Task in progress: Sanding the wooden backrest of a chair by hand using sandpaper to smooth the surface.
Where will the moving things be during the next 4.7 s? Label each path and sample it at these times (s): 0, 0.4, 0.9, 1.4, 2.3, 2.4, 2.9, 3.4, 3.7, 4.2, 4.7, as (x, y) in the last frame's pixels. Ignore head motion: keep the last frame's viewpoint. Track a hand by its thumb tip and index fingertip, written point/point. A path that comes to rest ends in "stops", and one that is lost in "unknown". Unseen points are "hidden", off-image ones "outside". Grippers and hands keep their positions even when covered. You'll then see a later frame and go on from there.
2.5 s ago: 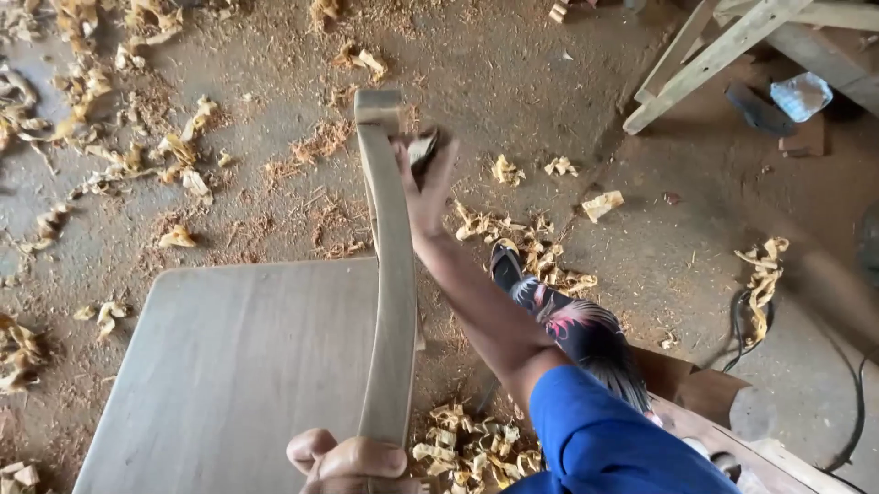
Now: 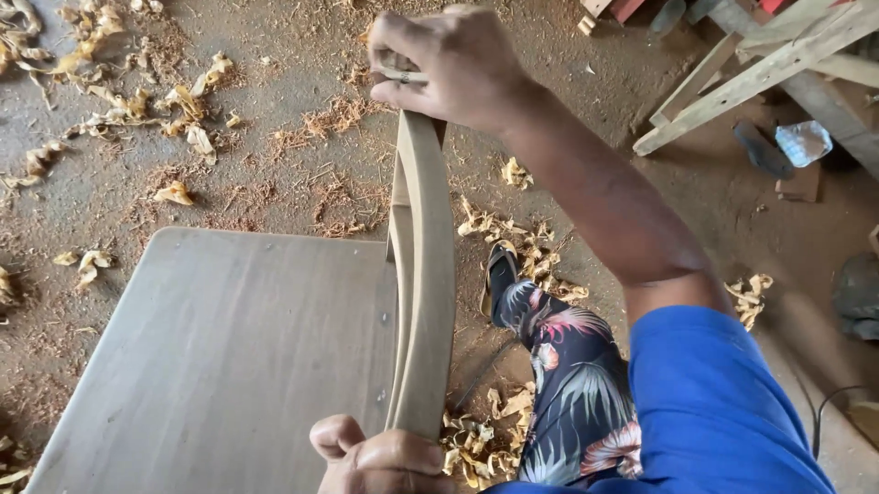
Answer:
wooden chair: hidden (314, 339) (306, 342) (302, 341) (308, 338) (319, 345) (325, 343) (322, 321) (347, 297) (394, 255) (355, 265)
folded piece of sandpaper: (401, 69) (432, 88) (430, 95) (429, 92) (455, 158) (443, 192) (452, 147) (405, 278) (429, 134) (432, 301) (406, 280)
right hand: (381, 71)/(397, 48) (404, 87)/(423, 72) (401, 89)/(426, 92) (404, 84)/(429, 85) (429, 146)/(440, 150) (418, 167)/(426, 168) (434, 130)/(442, 131) (401, 247)/(401, 256) (412, 144)/(418, 142) (423, 288)/(426, 286) (400, 273)/(412, 271)

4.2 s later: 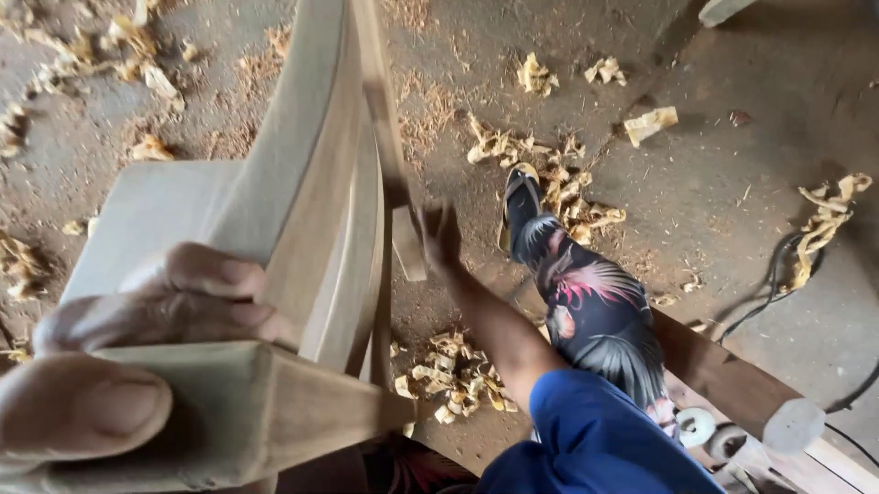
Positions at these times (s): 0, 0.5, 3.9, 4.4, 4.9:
wooden chair: (240, 226) (251, 223) hidden outside (256, 482)
folded piece of sandpaper: (430, 220) (396, 201) outside (468, 225) (352, 358)
left hand: (182, 415)/(174, 337) (90, 354)/(188, 308) unknown
right hand: (418, 207)/(422, 203) (388, 194)/(402, 190) outside (486, 153)/(476, 144) (248, 407)/(345, 256)

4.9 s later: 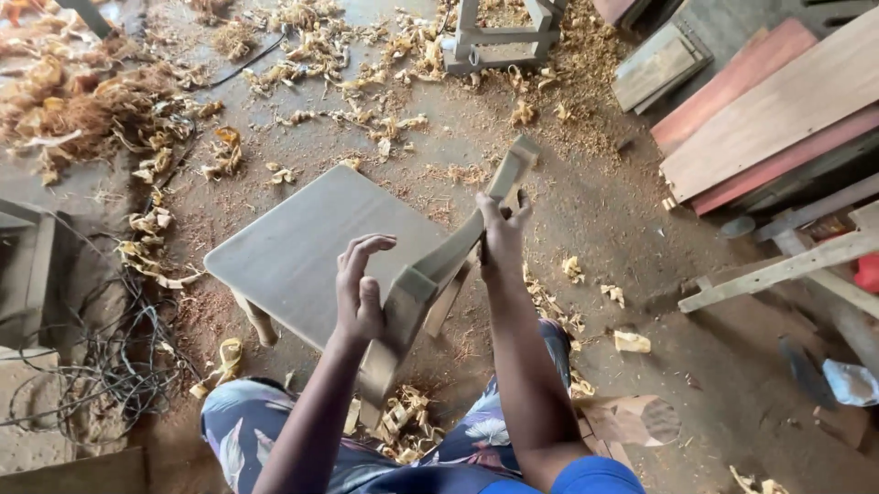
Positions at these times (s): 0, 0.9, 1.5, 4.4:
wooden chair: (378, 268) (390, 284) (379, 278) (492, 240)
folded piece of sandpaper: (494, 226) (487, 173) hidden (580, 199)
left hand: (374, 275)/(391, 244) (244, 311)/(233, 333) (246, 328)/(237, 345) (437, 151)/(436, 148)
right hand: (474, 191)/(521, 192) (458, 182)/(471, 164) (460, 339)/(509, 295) (543, 212)/(566, 190)

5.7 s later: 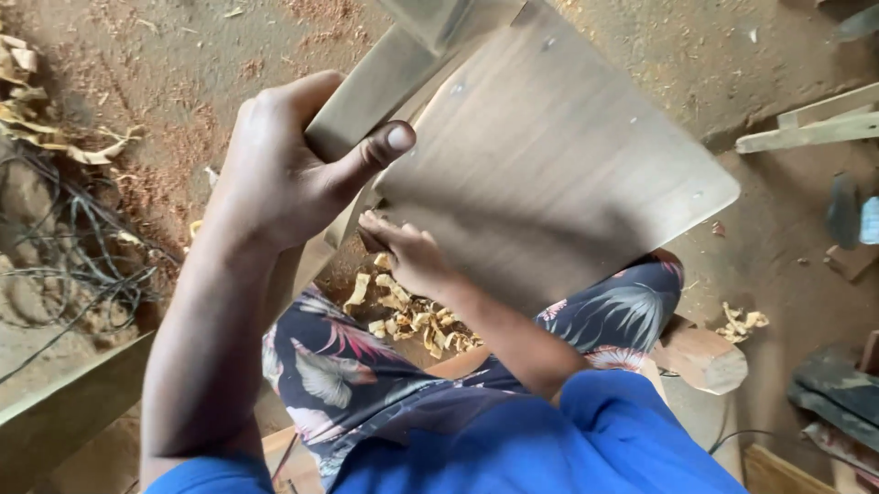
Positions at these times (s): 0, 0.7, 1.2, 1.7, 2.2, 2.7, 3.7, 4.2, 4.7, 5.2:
wooden chair: (508, 151) (502, 177) (502, 191) (501, 191) (503, 187) (518, 170) (521, 176) (544, 200) (505, 213) (514, 215)
folded piece of sandpaper: (371, 236) (379, 207) (377, 221) (377, 229) (379, 240) (379, 237) (373, 224) (379, 224) (383, 238) (380, 219)
left hand: (412, 132)/(364, 137) (428, 124)/(389, 124) (425, 129)/(391, 133) (424, 133)/(392, 130) (400, 113)/(401, 137) (395, 99)/(389, 135) (393, 85)/(391, 125) outside/(379, 18) outside outside/(461, 24)
right hand: (383, 235)/(358, 211) (371, 207)/(376, 206) (385, 233)/(367, 209) (383, 238)/(366, 216) (379, 248)/(370, 230) (392, 252)/(362, 216) (390, 230)/(365, 214) (373, 237)/(371, 219) (374, 245)/(358, 223) (374, 222)/(370, 210)

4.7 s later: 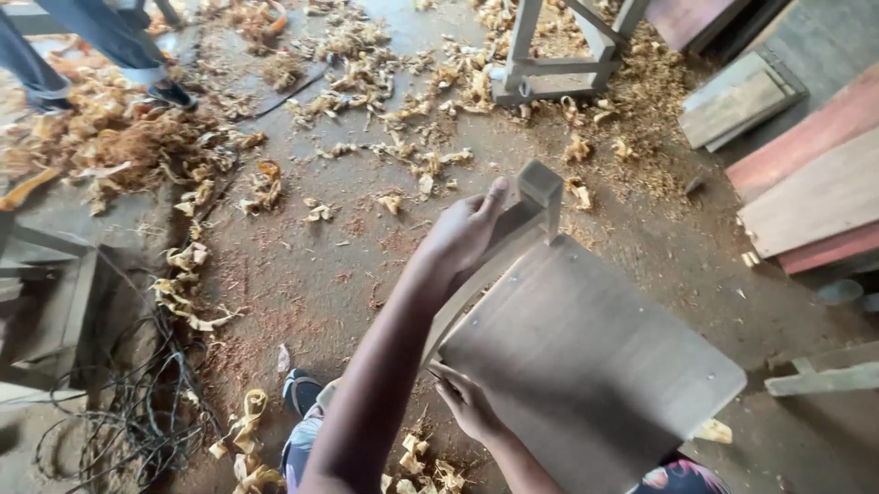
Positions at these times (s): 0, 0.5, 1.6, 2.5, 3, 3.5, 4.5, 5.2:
wooden chair: (549, 343) (556, 344) hidden (549, 306) (539, 323) (545, 300) (557, 312) (560, 317)
folded piece of sandpaper: (442, 377) (440, 363) (435, 372) (431, 346) (436, 363) (429, 345) (440, 350) (435, 360)
left hand: (502, 182)/(506, 214) (528, 214)/(525, 234) unknown
right hand: (435, 382)/(424, 362) (436, 364)/(432, 356) (436, 375)/(421, 359) (431, 363)/(419, 339) (433, 358)/(429, 343) (428, 349)/(425, 334) (437, 356)/(431, 346) (437, 364)/(430, 351)

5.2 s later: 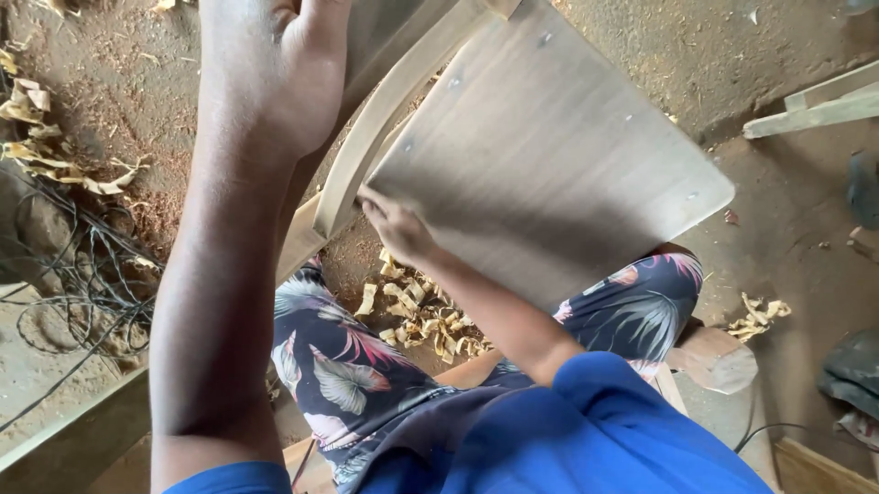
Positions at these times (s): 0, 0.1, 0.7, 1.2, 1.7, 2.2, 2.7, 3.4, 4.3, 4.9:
wooden chair: (501, 144) (488, 153) (479, 146) (483, 140) (498, 152) stops
folded piece of sandpaper: (367, 203) (367, 221) (368, 203) (363, 215) (371, 202) (369, 219) (369, 197) (367, 190) (374, 206) (390, 160)
left hand: outside/(342, 23) outside/(327, 47) outside/(342, 49) (282, 233)/(260, 229) (307, 220)/(261, 223) (301, 211)/(252, 213) (294, 221)/(255, 227) (286, 216)/(251, 212) (289, 211)/(253, 215) (289, 166)/(244, 169)
right hand: (368, 209)/(359, 191) (372, 217)/(358, 202) (374, 207)/(363, 194) (378, 221)/(359, 196) (380, 223)/(358, 186) (389, 240)/(364, 195) (369, 230)/(361, 191) (367, 200)/(358, 176) (385, 204)/(358, 190) (391, 172)/(373, 170)

